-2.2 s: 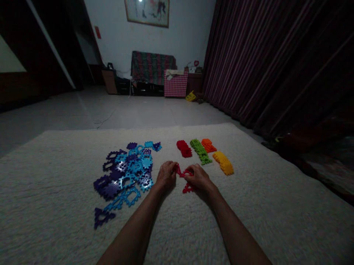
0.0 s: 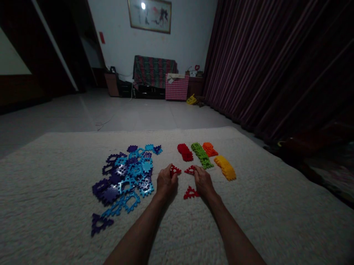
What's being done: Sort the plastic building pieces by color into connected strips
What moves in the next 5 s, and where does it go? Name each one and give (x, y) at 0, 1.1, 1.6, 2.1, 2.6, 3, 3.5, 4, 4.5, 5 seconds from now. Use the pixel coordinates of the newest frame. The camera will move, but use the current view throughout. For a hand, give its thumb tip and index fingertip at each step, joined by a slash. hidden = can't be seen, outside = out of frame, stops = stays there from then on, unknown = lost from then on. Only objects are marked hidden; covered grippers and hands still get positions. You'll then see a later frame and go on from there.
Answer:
red triangle piece: (190, 171) (187, 157) (187, 157) (187, 157) (187, 157) (187, 157) hidden hidden hidden hidden
red triangle piece: (175, 171) (172, 168) (174, 167) (180, 164) (176, 173) (178, 170) (188, 159) stops
red triangle piece: (191, 194) (191, 194) (191, 194) (191, 194) (191, 194) (191, 194) (191, 194) (191, 194) (190, 195) (194, 184)
left hand: (175, 173)/(171, 165) (172, 171)/(168, 163) (173, 170)/(169, 162) (171, 170)/(169, 161) (162, 169)/(161, 161) (163, 169)/(161, 161) (164, 169)/(162, 161) (166, 169)/(166, 162) (172, 183)/(176, 177) (175, 192)/(179, 185)
right hand: (196, 171)/(192, 166) (185, 159)/(189, 151) (187, 161)/(185, 159) (184, 166)/(182, 165) (176, 174)/(178, 166) (176, 174)/(178, 165) (185, 163)/(190, 155) (192, 169)/(191, 166) (193, 193)/(196, 196) (196, 188)/(193, 183)

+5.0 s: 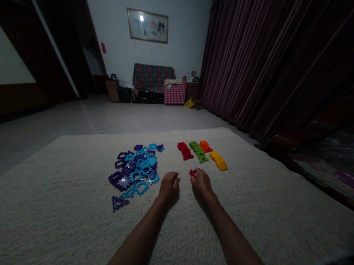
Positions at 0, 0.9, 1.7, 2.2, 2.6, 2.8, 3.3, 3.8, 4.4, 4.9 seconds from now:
red triangle piece: (192, 173) (185, 170) (186, 157) stops
light blue square frame: (153, 178) (153, 178) (153, 178) (153, 178) (153, 178) (153, 178) hidden hidden (168, 158) (168, 159)
light blue solid square: (152, 160) (152, 160) (152, 160) (152, 160) (152, 160) (152, 160) hidden hidden (166, 163) (162, 167)
left hand: (177, 180)/(179, 175) (172, 177)/(175, 172) (171, 177)/(175, 172) (166, 176)/(170, 170) (140, 158)/(143, 154) (146, 159)/(144, 154) (159, 162)/(151, 151) (155, 160)/(151, 155) (168, 161)/(168, 153) (161, 148)/(161, 146)
right hand: (194, 177)/(192, 173) (184, 174)/(184, 168) (184, 161)/(185, 154) (185, 171)/(182, 167) stops

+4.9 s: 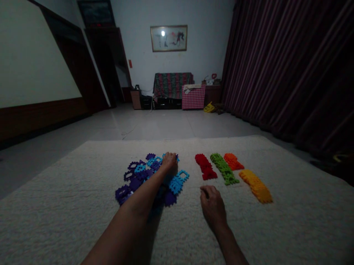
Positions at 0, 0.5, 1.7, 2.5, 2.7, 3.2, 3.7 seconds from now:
light blue square frame: (183, 176) (183, 176) (189, 175) (194, 177) stops
light blue solid square: (176, 185) (176, 185) (183, 177) (184, 178) (182, 179) stops
light blue square frame: (175, 160) (173, 168) (179, 163) (183, 161) (184, 161) (178, 162) hidden
light blue solid square: (166, 157) (166, 157) (166, 157) (166, 157) (166, 157) (174, 161) (182, 165)
left hand: (175, 160)/(176, 156) (165, 165)/(166, 164) (184, 179)/(184, 167) (187, 177)/(184, 165) (187, 166)/(184, 158) (173, 157)/(169, 154) (183, 167)/(182, 163)

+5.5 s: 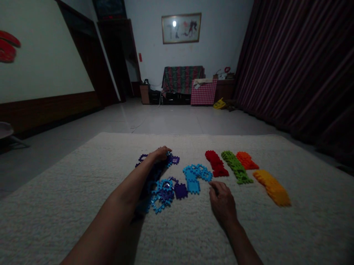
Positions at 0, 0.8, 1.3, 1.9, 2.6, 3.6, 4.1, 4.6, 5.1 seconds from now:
light blue toothed piece: (168, 155) (173, 166) (193, 167) hidden hidden hidden hidden hidden hidden
light blue open piece: hidden hidden (168, 165) (167, 163) (173, 158) (195, 175) hidden hidden hidden
small light blue piece: (150, 161) (150, 161) (150, 161) (153, 161) (155, 161) (189, 169) hidden hidden hidden
left hand: (162, 158)/(171, 151) (171, 167)/(175, 158) (148, 162)/(152, 158) (149, 164)/(152, 162) (151, 163)/(153, 161) (186, 173)/(187, 166) (152, 174)/(152, 166) stops
right hand: (212, 188)/(208, 184) (175, 168)/(177, 162) (198, 165)/(196, 165) (171, 163)/(167, 158) (176, 156)/(173, 153) (195, 178)/(193, 170) (180, 183)/(175, 177) (159, 174)/(160, 170) (162, 174)/(160, 171)

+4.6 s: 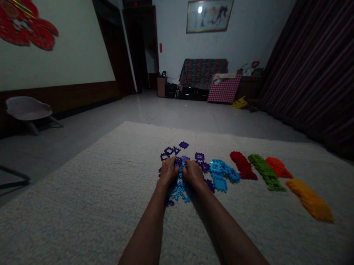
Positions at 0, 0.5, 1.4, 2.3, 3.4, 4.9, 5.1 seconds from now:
left hand: (176, 167)/(176, 158) (177, 165)/(177, 158) (176, 165)/(176, 159) (176, 164)/(176, 158) (173, 160)/(174, 157) (201, 187)/(203, 178) (202, 193)/(205, 180)
right hand: (185, 167)/(185, 164) (186, 167)/(184, 164) (189, 164)/(186, 160) (186, 171)/(183, 169) (184, 170)/(180, 165) (217, 177)/(210, 170) (209, 184)/(204, 179)

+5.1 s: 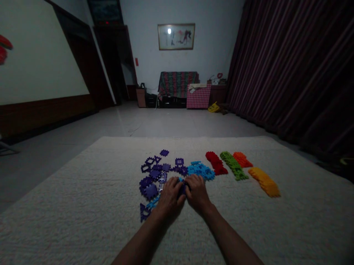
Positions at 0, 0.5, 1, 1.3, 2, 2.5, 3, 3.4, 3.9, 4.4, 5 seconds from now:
purple solid square: (184, 188) (183, 187) (184, 186) (181, 183) (178, 181) (176, 178) hidden hidden hidden hidden hidden
left hand: (182, 196)/(184, 183) (177, 191)/(181, 181) (178, 186)/(182, 180) (175, 183)/(177, 178) (173, 185)/(176, 179) (169, 179)/(172, 176) (179, 179)/(182, 171) (177, 175)/(179, 170) (145, 180)/(146, 175) (147, 181)/(151, 174) (155, 178)/(154, 172)

